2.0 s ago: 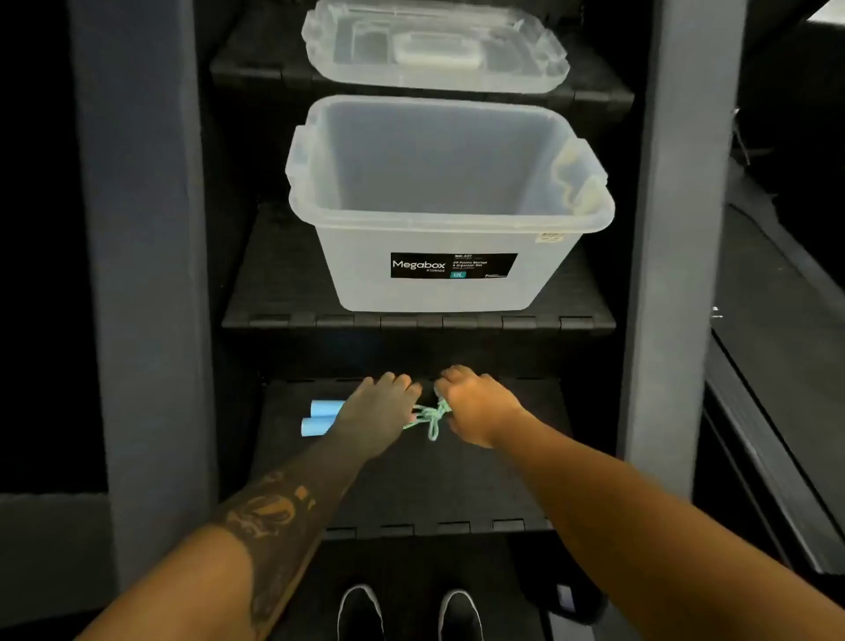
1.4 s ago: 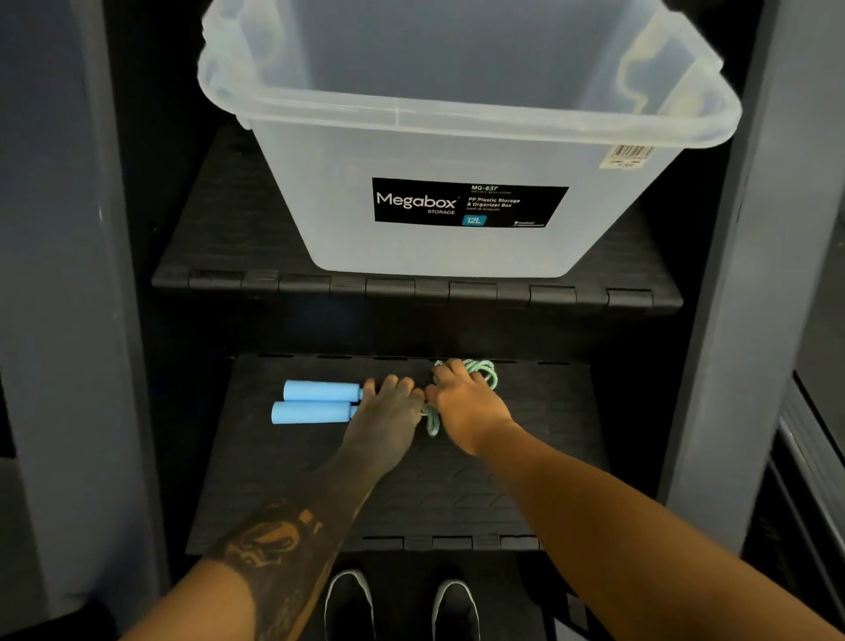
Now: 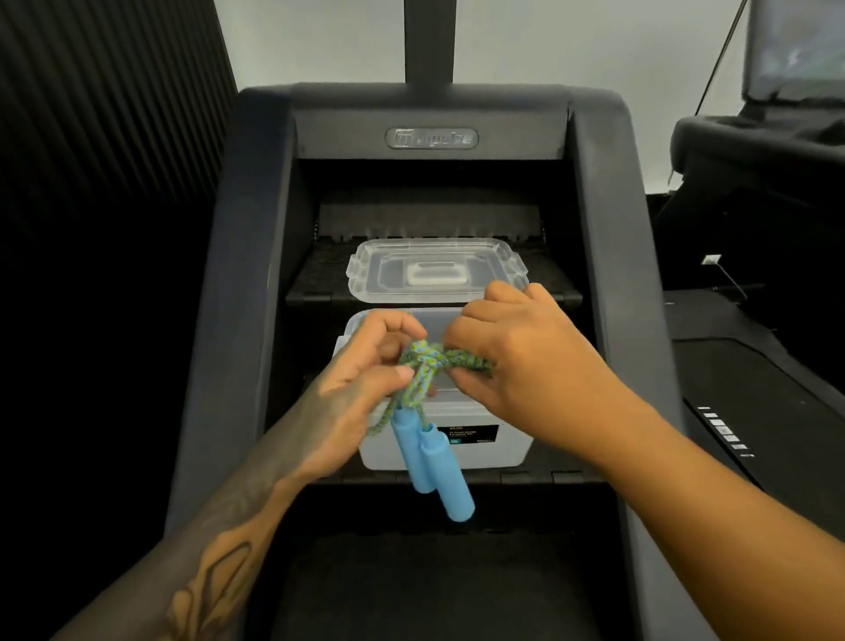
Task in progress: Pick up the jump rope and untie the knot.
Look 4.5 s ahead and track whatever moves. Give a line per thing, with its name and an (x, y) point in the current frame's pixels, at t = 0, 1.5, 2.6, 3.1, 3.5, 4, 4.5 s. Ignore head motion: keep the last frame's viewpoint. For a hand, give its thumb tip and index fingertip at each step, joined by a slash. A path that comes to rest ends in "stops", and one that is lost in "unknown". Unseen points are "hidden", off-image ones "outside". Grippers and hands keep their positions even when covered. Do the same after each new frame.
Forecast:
green jump rope with blue handles: (422, 370) (378, 337) (389, 358) (390, 370) (402, 379) (390, 369) (393, 375)
left hand: (415, 365)/(432, 339) (374, 318)/(371, 306) (366, 335)/(374, 330) (381, 376)/(361, 348) (407, 373)/(400, 341) (384, 351)/(366, 344) (378, 350)/(367, 336)
right hand: (458, 368)/(462, 358) (402, 311)/(382, 292) (371, 292)/(371, 329) (400, 366)/(403, 361) (405, 366)/(408, 360) (414, 330)/(406, 326) (381, 360)/(370, 343)

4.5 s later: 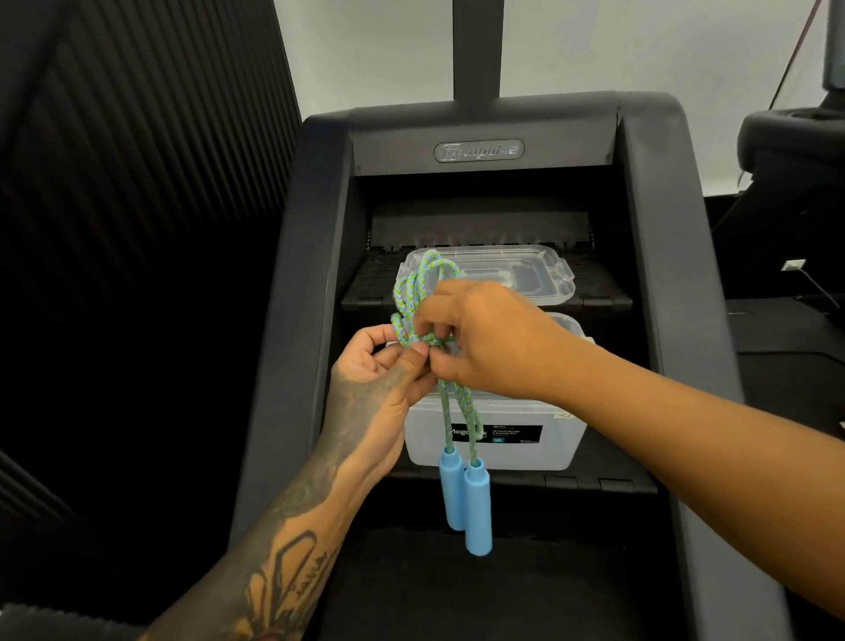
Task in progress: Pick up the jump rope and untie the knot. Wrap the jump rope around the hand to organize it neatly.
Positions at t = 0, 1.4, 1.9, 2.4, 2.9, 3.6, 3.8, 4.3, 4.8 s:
green jump rope with blue handles: (438, 363) (427, 379) (417, 395) (398, 387) (391, 454) (420, 408) (429, 394) (391, 394) (422, 402)
left hand: (425, 341)/(416, 329) (401, 345)/(419, 334) (413, 352)/(420, 361) (433, 392)/(398, 393) (394, 324)/(391, 362) (410, 249)/(400, 285) (418, 236)/(412, 276) (384, 279)/(376, 310) (402, 273)/(439, 298)
right hand: (428, 350)/(419, 335) (436, 329)/(434, 335) (491, 291)/(470, 283) (566, 252)/(578, 271) (573, 435)/(606, 431) (466, 470)/(504, 456) (415, 457)/(437, 450) (435, 351)/(447, 381) (433, 247)/(439, 238)

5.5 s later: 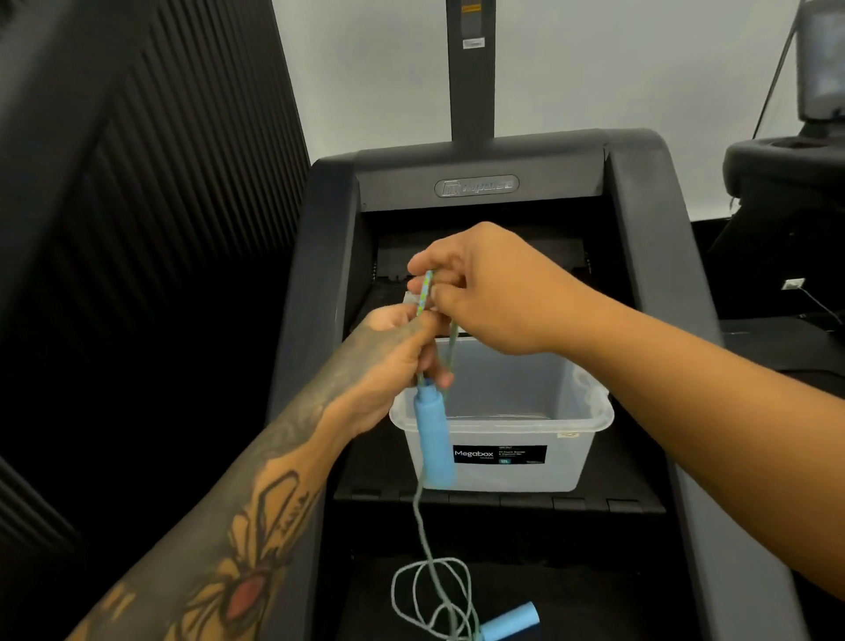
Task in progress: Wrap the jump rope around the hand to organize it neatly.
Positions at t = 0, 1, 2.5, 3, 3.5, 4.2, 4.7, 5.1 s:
green jump rope with blue handles: (425, 390) (443, 392) (433, 366) (429, 360) (419, 337) (411, 344) (419, 346) (423, 342)
left hand: (446, 314)/(453, 338) (477, 354)/(535, 354) (475, 301)/(529, 331) (471, 310)/(525, 319) (439, 257)/(507, 283) (432, 272)/(493, 324) (459, 285)/(511, 331) (463, 275)/(521, 320)
right hand: (438, 285)/(412, 281) (432, 271)/(447, 298) (422, 272)/(438, 280) (422, 262)/(435, 275) (446, 348)/(445, 364) (432, 293)/(440, 303) (436, 265)/(441, 277) (437, 255)/(439, 269)

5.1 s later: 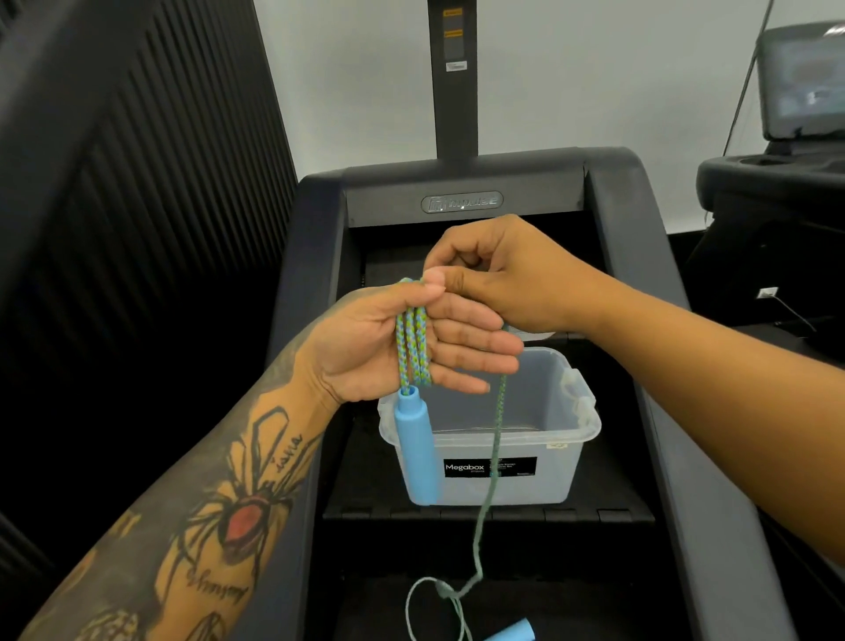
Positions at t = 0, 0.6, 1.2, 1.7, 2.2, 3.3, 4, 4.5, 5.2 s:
green jump rope with blue handles: (413, 357) (400, 354) (417, 354) (416, 344) (403, 331) (421, 332) (411, 325) (424, 332) (394, 324)
left hand: (450, 291)/(508, 334) (421, 287)/(476, 317) (451, 293)/(494, 334) (446, 279)/(493, 323) (421, 276)/(470, 306) (444, 271)/(497, 304) (430, 259)/(483, 309) (457, 277)/(480, 317) (418, 279)/(450, 298)
right hand: (425, 272)/(427, 285) (431, 407)/(469, 426) (426, 260)/(434, 286) (431, 280)/(461, 317) (437, 425)/(489, 434) (473, 336)/(470, 348) (448, 254)/(462, 277) (442, 264)/(445, 295) (450, 382)/(476, 405)

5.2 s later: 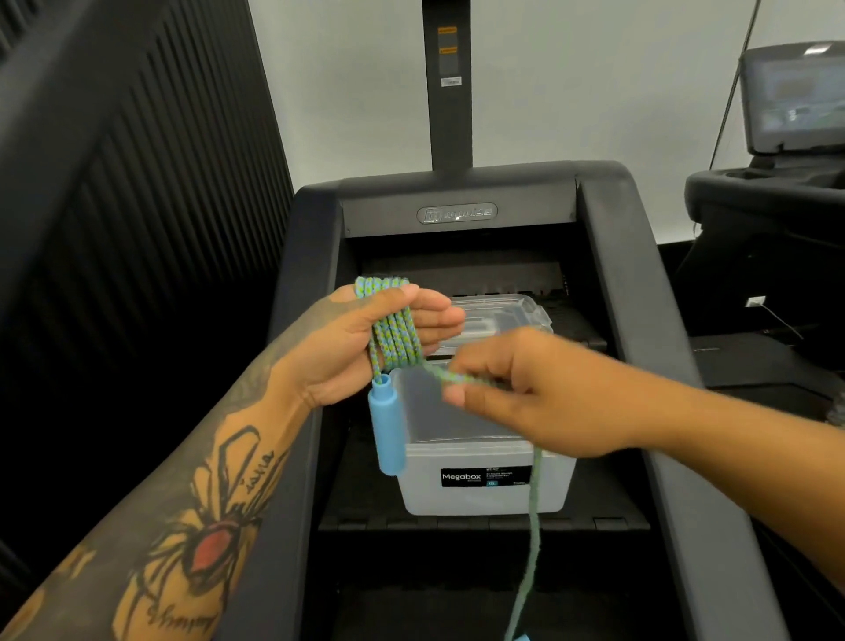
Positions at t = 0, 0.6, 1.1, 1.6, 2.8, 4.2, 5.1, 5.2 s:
green jump rope with blue handles: (393, 334) (411, 340) (415, 326) (427, 329) (419, 305) (426, 307) (438, 333) (433, 335)
left hand: (417, 291)/(447, 308) (445, 296)/(466, 325) (438, 282)/(473, 295) (442, 256)/(500, 291) (436, 260)/(467, 266) (429, 255)/(481, 282) (474, 286)/(510, 330) (482, 285)/(493, 329)
right hand: (449, 392)/(474, 414) (439, 280)/(438, 306) (432, 400)/(442, 428) (445, 263)/(467, 278) (432, 371)/(459, 401) (428, 395)/(467, 415) (447, 264)/(454, 285) (449, 273)/(442, 288)

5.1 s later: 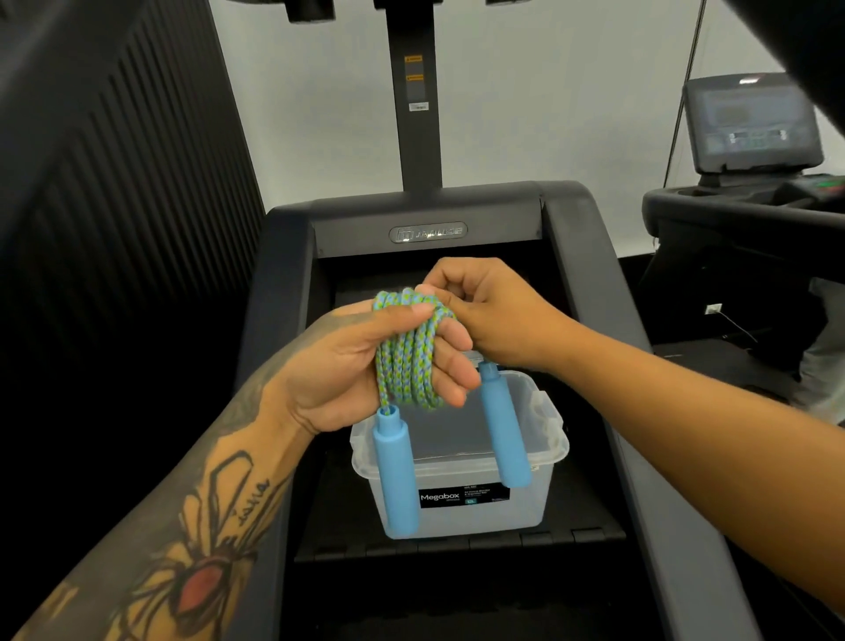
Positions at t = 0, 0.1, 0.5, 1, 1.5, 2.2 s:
green jump rope with blue handles: (407, 357) (401, 359) (403, 345) (403, 325) (423, 320) (441, 366)
left hand: (438, 311)/(474, 353) (446, 310)/(458, 353) (433, 311)/(397, 343) (423, 329)/(418, 323) (420, 318)/(428, 304) (437, 359)/(440, 353)
right hand: (414, 288)/(422, 308) (416, 297)/(410, 311) (430, 291)/(405, 354) (415, 278)/(421, 315) (422, 276)/(429, 295) (437, 344)/(445, 350)

